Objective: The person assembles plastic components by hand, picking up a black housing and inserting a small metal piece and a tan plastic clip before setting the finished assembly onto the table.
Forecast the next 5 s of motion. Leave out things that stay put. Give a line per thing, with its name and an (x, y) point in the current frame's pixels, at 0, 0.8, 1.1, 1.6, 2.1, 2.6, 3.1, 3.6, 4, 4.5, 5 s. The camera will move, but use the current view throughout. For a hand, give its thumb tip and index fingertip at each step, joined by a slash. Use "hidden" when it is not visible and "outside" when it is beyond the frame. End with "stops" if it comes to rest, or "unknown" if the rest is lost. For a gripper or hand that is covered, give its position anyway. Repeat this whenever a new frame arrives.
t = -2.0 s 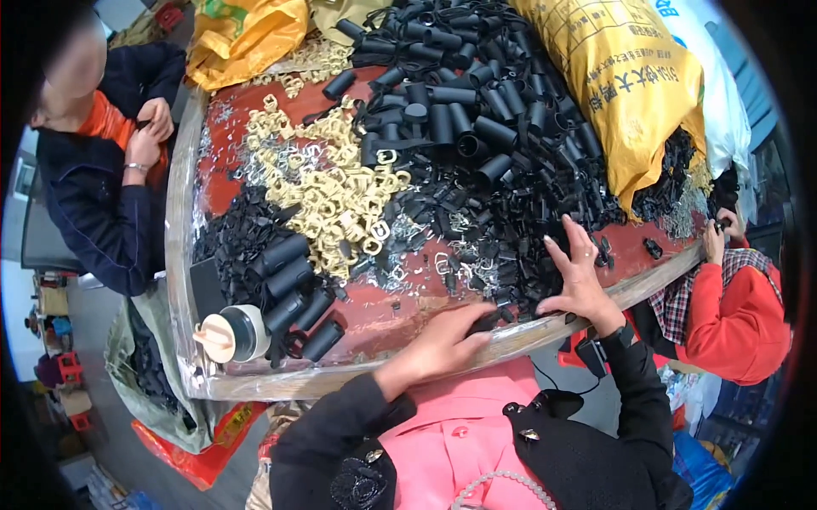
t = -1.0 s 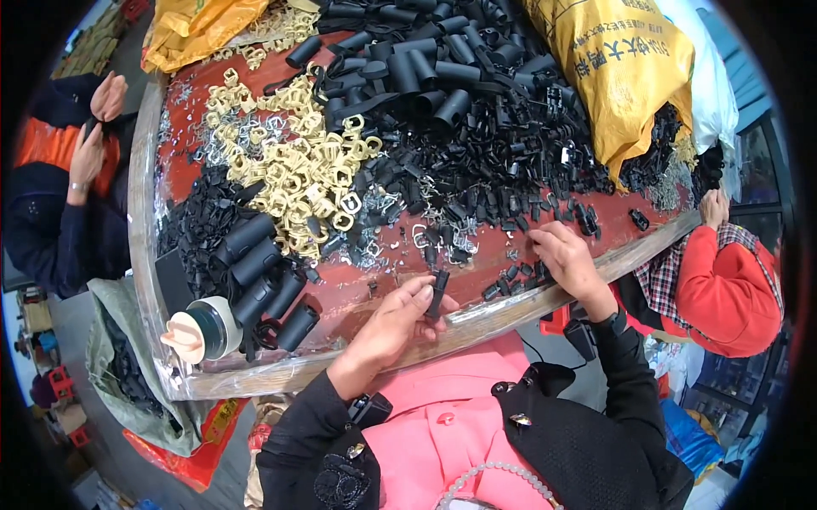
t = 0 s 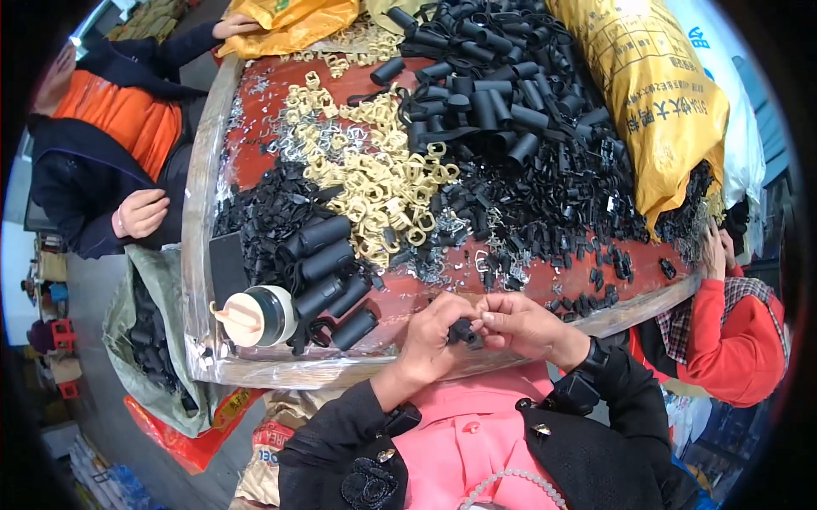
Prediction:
black plastic inner housing: (462, 333) (454, 318) (454, 321) (433, 307) (424, 307) (422, 293) (421, 290) (422, 293) (429, 294) (433, 298) (435, 299)
small U-shaped metal piece: hidden hidden hidden hidden hidden (450, 279) (439, 293) (446, 296) (446, 302) hidden hidden
left hand: (479, 324)/(473, 318) (441, 311)/(464, 301) (451, 327)/(467, 315) (423, 319)/(440, 304) (408, 317)/(427, 305) (412, 304)/(425, 290) (409, 304)/(421, 286) (411, 304)/(425, 289) (416, 305)/(435, 294) (421, 309)/(438, 296) (425, 311)/(441, 300)
right hand: (484, 314)/(477, 320) (472, 329)/(468, 322) (467, 338)/(467, 333) (448, 313)/(449, 306) (450, 267)/(452, 260) (455, 274)/(461, 283) (445, 287)/(449, 293) (452, 286)/(445, 290) (458, 298)/(451, 302) (449, 304)/(454, 300) (452, 316)/(453, 308)

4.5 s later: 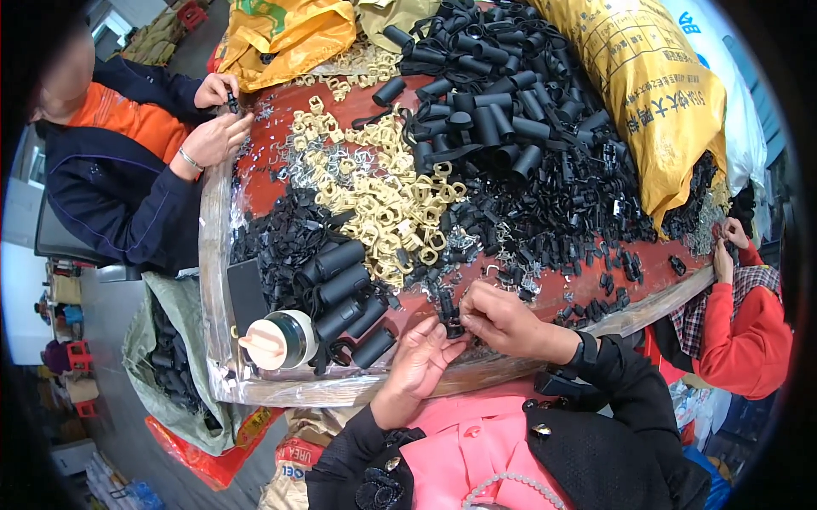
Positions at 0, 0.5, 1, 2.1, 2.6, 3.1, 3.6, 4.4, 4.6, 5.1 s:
black plastic inner housing: (449, 314) (452, 315) (455, 317) (446, 313) (448, 311) (432, 342) (433, 321) (461, 320) (454, 323) (557, 330)
tan plastic clip: hidden hidden hidden hidden hidden hidden (457, 316) (465, 333) (454, 337) (549, 339)
left hand: (438, 325)/(454, 311) (443, 327)/(457, 315) (443, 328)/(460, 318) (434, 327)/(453, 315) (440, 326)/(451, 311) (420, 356)/(437, 340) (423, 333)/(440, 316) (448, 335)/(456, 322) (452, 341)/(460, 327) (546, 335)/(544, 336)
right hand: (465, 319)/(469, 314) (468, 330)/(468, 323) (471, 329)/(471, 322) (464, 336)/(463, 327) (461, 331)/(463, 323) (415, 292)/(421, 285) (460, 327)/(473, 313) (470, 330)/(474, 326) (469, 334)/(473, 322) (605, 312)/(622, 294)

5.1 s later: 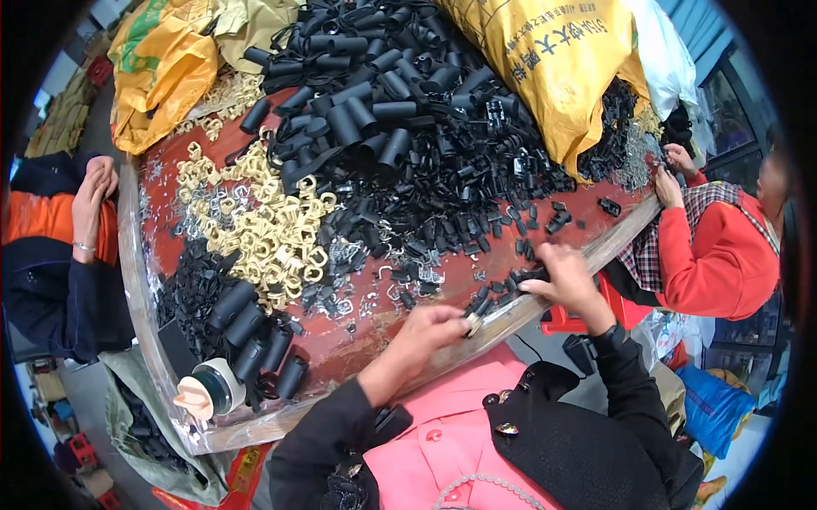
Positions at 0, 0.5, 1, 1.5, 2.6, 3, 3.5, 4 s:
black plastic inner housing: (477, 314) (463, 245) (435, 296) (418, 292) (414, 296) (381, 293) (390, 319) (390, 332)
tan plastic clip: (471, 325) (464, 256) (437, 309) (421, 305) (409, 306) (379, 302) (380, 323) (385, 333)
black cylindrical shell with strap: (394, 148) (394, 148) (394, 148) (394, 148) (395, 150) (417, 138) (429, 303) (419, 326)
small black plastic button: hidden (488, 223) (474, 269) hidden hidden hidden hidden hidden
left hand: (464, 323)/(468, 322) (460, 251)/(466, 249) (430, 304)/(439, 300) (415, 305)/(419, 295) (403, 310)/(411, 296) (372, 306)/(382, 287) (382, 326)/(387, 303) (386, 331)/(389, 315)
right hand: (535, 277)/(549, 255) (493, 229)/(492, 222) (477, 269)/(462, 274) (435, 306)/(417, 273) (419, 164)/(404, 150) (426, 152)/(408, 127) (443, 317)/(410, 289) (425, 345)/(404, 313)

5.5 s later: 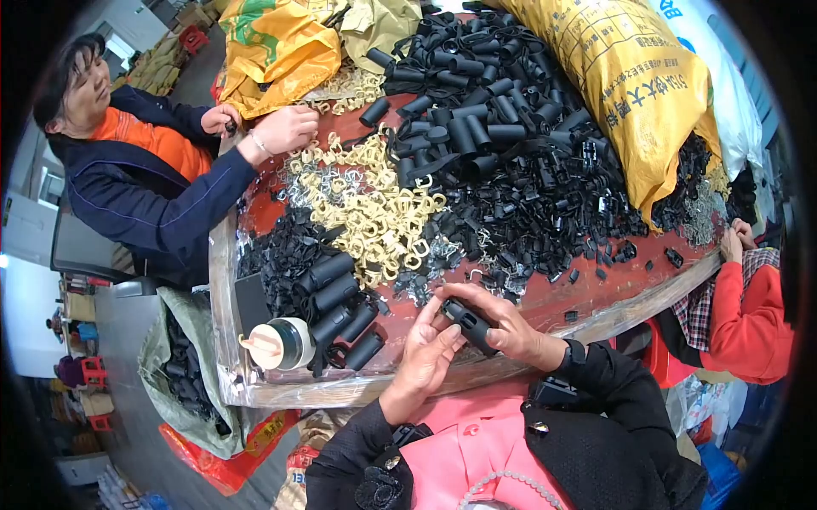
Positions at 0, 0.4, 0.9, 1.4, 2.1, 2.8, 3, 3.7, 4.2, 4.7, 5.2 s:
black cylindrical shell with strap: (470, 325) (472, 323) (475, 331) (465, 325) (450, 355) (449, 363) (450, 366) (369, 326) (365, 338) (367, 349) (368, 352)
left hand: (456, 328)/(449, 292) (454, 322)/(449, 293) (460, 325)/(464, 303) (459, 323)/(458, 299) (448, 321)/(478, 298) (465, 327)/(478, 299) (469, 347)/(465, 295) (382, 359)/(385, 331) (380, 370)/(384, 356) (378, 365)/(375, 349) (432, 367)/(437, 359)
right hand: (487, 332)/(450, 289) (477, 312)/(448, 296) (473, 320)/(454, 312) (458, 330)/(448, 309) (461, 367)/(445, 336) (457, 371)/(451, 347) (456, 369)/(448, 342) (472, 321)/(457, 289) (533, 182)/(534, 165) (550, 197)/(550, 175) (549, 193)/(550, 173)

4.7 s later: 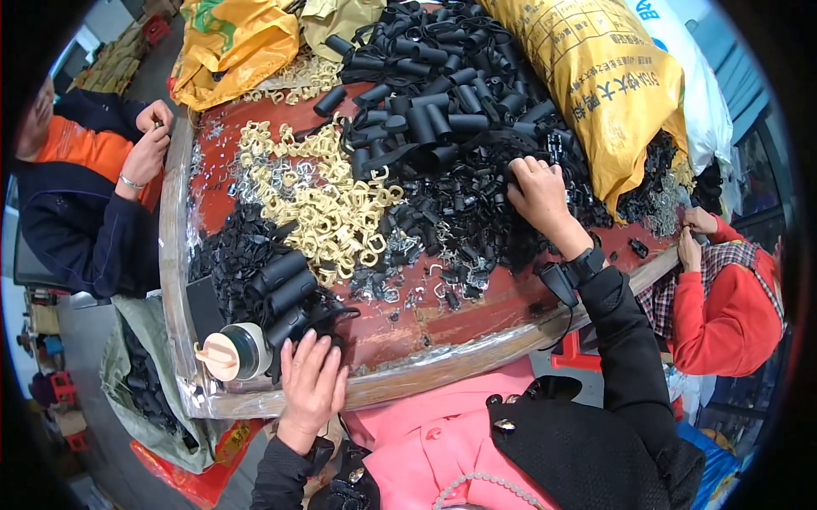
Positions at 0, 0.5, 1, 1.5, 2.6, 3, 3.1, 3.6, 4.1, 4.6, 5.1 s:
black plastic inner housing: hidden hidden hidden (424, 338) (393, 355) (405, 353) (404, 352) (411, 359) (407, 339) (427, 326) (432, 333)
left hand: (339, 369)/(335, 352) (396, 368)/(401, 359) (429, 343)/(432, 317) (422, 354)/(420, 324) (414, 355)/(410, 341) (427, 345)/(422, 333) (429, 343)/(423, 333) (427, 343)/(427, 336) (427, 340)/(426, 328) (412, 323)/(428, 315) (423, 337)/(439, 325)
right hand: (513, 188)/(514, 167) (512, 184)/(514, 164) (502, 222)/(514, 217) (437, 328)/(439, 316) (440, 336)/(436, 330) (429, 327)/(434, 336) (429, 327)/(433, 342) (436, 330)/(436, 342) (440, 331)/(443, 342) (441, 329)/(444, 323) (446, 346)/(451, 339)

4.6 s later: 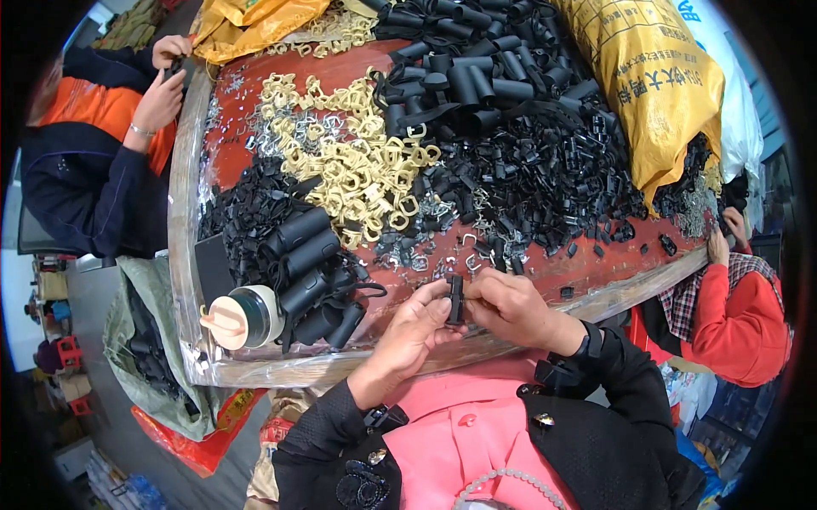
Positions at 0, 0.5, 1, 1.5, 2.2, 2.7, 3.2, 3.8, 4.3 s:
small U-shaped metal piece: hidden hidden hidden hidden (489, 221) (467, 297) (462, 303) hidden hidden
left hand: (439, 296)/(455, 288) (450, 312)/(467, 300) (457, 325)/(468, 305) (459, 318)/(470, 302) (434, 309)/(446, 293) (436, 312)/(454, 290) (434, 318)/(453, 300) (435, 308)/(448, 291) (439, 309)/(451, 291)
right hand: (470, 305)/(474, 298) (473, 324)/(480, 317) (467, 323)/(470, 317) (472, 319)/(474, 310) (498, 221)/(504, 219) (468, 285)/(468, 297) (473, 308)/(469, 301) (476, 312)/(462, 296) (468, 320)/(458, 305)

